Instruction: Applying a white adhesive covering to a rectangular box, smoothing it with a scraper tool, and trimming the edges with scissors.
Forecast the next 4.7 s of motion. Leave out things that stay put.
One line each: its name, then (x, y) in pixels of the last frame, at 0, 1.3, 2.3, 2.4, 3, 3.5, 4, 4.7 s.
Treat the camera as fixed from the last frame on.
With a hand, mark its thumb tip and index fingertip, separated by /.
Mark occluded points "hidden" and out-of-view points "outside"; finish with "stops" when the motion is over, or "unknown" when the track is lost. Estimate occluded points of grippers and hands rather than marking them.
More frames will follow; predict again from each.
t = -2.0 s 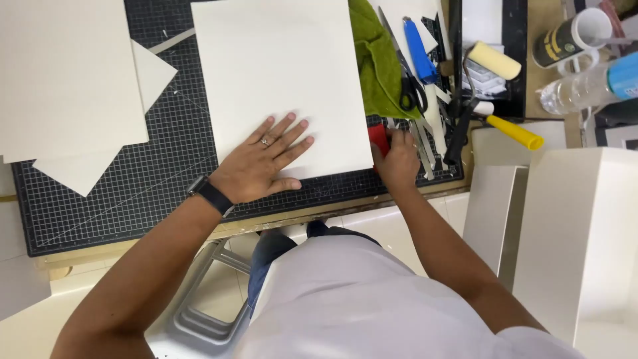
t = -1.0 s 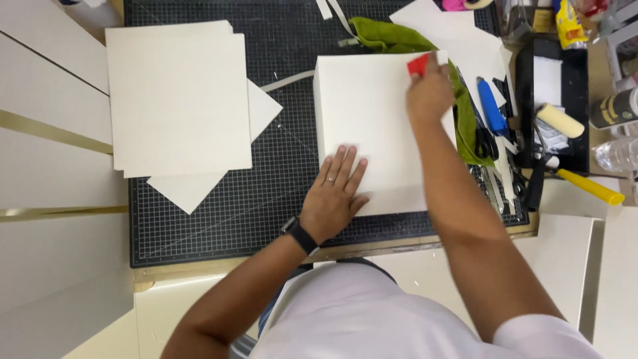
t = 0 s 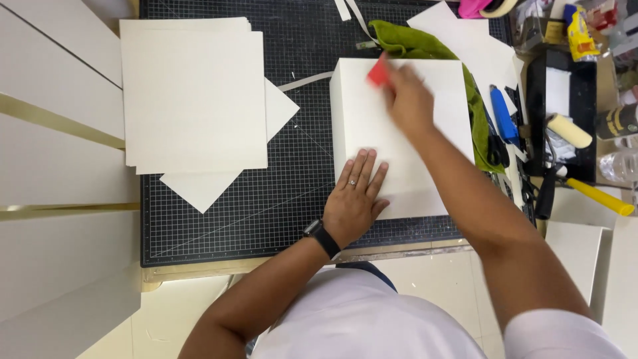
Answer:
red plastic scraper: (379, 73) (351, 223) (356, 221) (351, 184) (346, 138) (381, 174) (332, 74) (367, 72)
left hand: (391, 200)/(386, 163) (315, 132)/(367, 122) (313, 132)/(367, 123) (312, 131)/(367, 124) (323, 129)/(364, 117) (321, 203)/(364, 191) (316, 222)/(361, 213) (367, 202)/(385, 183)
right hand: (388, 86)/(386, 55) (372, 223)/(346, 214) (376, 215)/(351, 214) (372, 186)/(348, 177) (355, 137)/(343, 125) (389, 182)/(382, 162) (340, 76)/(329, 59) (380, 87)/(373, 59)

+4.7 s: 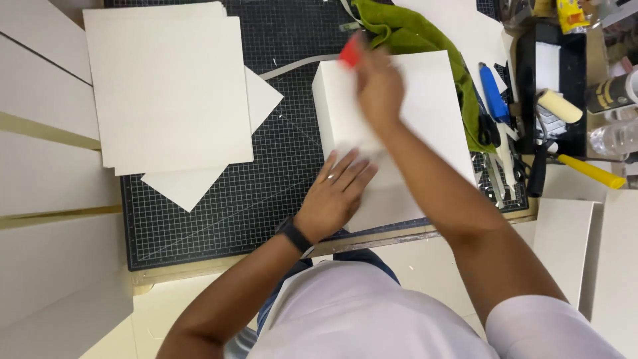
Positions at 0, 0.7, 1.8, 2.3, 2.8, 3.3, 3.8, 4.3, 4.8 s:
red plastic scraper: (351, 52) (449, 31) (407, 108) (465, 123) (378, 189) (417, 192) (491, 197) (401, 207) (524, 195)
left hand: (358, 190)/(375, 168) (389, 179)/(385, 141) (380, 151)/(370, 115) (375, 152)/(372, 118) (382, 155)/(386, 123) (388, 160)/(396, 131) (412, 164)/(419, 133) (412, 164)/(420, 135) (452, 179)/(459, 142)
right hand: (365, 67)/(356, 37) (449, 42)/(464, 14) (413, 122)/(411, 111) (463, 136)/(477, 114) (382, 202)/(379, 193) (417, 209)/(422, 187) (485, 207)/(505, 193) (405, 221)/(400, 210) (515, 199)/(542, 182)

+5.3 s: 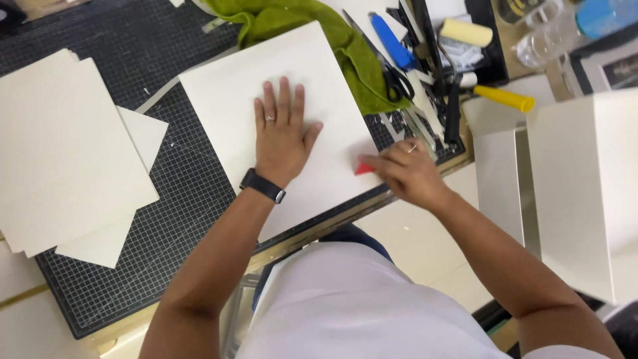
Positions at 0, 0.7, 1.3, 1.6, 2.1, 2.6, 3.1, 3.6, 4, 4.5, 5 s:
red plastic scraper: (366, 167) (342, 98) (320, 43) (312, 32) (351, 118) (375, 155) (375, 152) (351, 110) (298, 9) (272, 23) (248, 32)
right hand: (378, 165)/(367, 156) (362, 101)/(335, 87) (336, 44)/(316, 31) (322, 32)/(307, 19) (370, 116)/(348, 110) (397, 149)/(372, 152) (386, 148)/(375, 142) (369, 104)/(349, 103) (310, 6)/outside (279, 20)/(267, 12) (255, 31)/(246, 21)

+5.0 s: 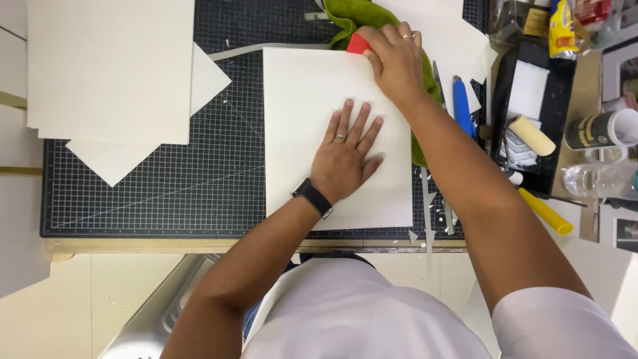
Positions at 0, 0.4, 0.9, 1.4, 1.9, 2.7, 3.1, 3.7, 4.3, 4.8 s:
red plastic scraper: (358, 44) (340, 40) (314, 50) (291, 36) (269, 51) (262, 40) (279, 51) (303, 41) (403, 46) (396, 173)
left hand: (384, 156)/(382, 117) (382, 156)/(380, 117) (380, 156)/(378, 121) (336, 174)/(326, 133) (334, 174)/(326, 134) (335, 174)/(327, 135) (336, 174)/(328, 134) (333, 174)/(325, 137) (330, 176)/(324, 138) (355, 159)/(353, 121)
right hand: (366, 46)/(360, 32) (352, 40)/(339, 29) (323, 52)/(316, 39) (302, 37)/(290, 23) (280, 54)/(267, 41) (276, 46)/(261, 30) (293, 58)/(280, 26) (322, 56)/(311, 24) (412, 58)/(417, 32) (406, 181)/(399, 164)

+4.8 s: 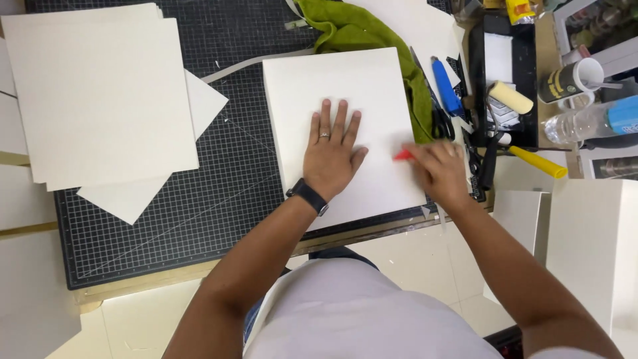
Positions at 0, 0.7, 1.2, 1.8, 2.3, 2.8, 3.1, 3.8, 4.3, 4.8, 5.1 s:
red plastic scraper: (404, 155) (399, 50) (380, 54) (354, 54) (329, 59) (304, 61) (287, 60) (268, 78) (320, 171) (272, 79) (279, 128)
left hand: (367, 148)/(358, 114) (371, 151)/(365, 114) (369, 149)/(363, 113) (368, 146)/(361, 111) (367, 149)/(358, 114) (365, 147)/(355, 112) (365, 148)/(354, 113) (362, 149)/(350, 120) (290, 92)/(281, 61) (270, 63)/(262, 52) (269, 66)/(261, 34)
right hand: (414, 161)/(406, 146) (407, 54)/(401, 37) (388, 56)/(378, 44) (369, 56)/(356, 42) (341, 59)/(329, 48) (316, 62)/(303, 49) (300, 63)/(284, 48) (283, 80)/(264, 65) (338, 177)/(319, 162) (286, 86)/(271, 65) (299, 132)/(278, 119)

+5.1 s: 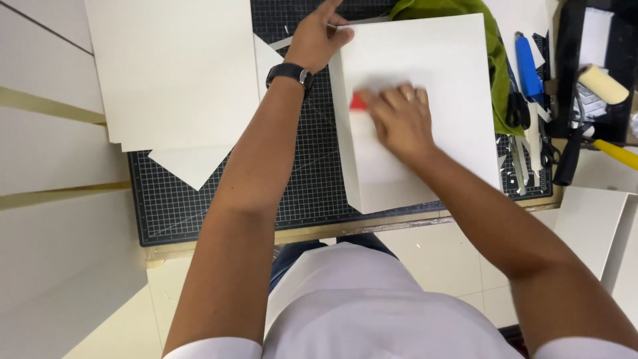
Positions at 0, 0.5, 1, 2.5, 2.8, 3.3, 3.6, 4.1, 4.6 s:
red plastic scraper: (359, 101) (358, 148) (365, 183) (362, 135) (339, 36) (343, 148) (350, 143) (349, 163) (368, 234)
left hand: (349, 31)/outside (349, 34)/outside (347, 34)/(337, 38) (370, 219)/(379, 201) (370, 220)/(379, 200) (369, 222)/(377, 203) (314, 128)/(343, 110) (321, 125)/(369, 118) (325, 120)/(371, 118)
right hand: (380, 106)/(360, 91) (378, 145)/(356, 139) (384, 184)/(362, 177) (379, 138)/(362, 126) (356, 40)/(341, 22) (351, 154)/(342, 138) (363, 145)/(349, 131) (372, 166)/(347, 152) (387, 232)/(368, 223)

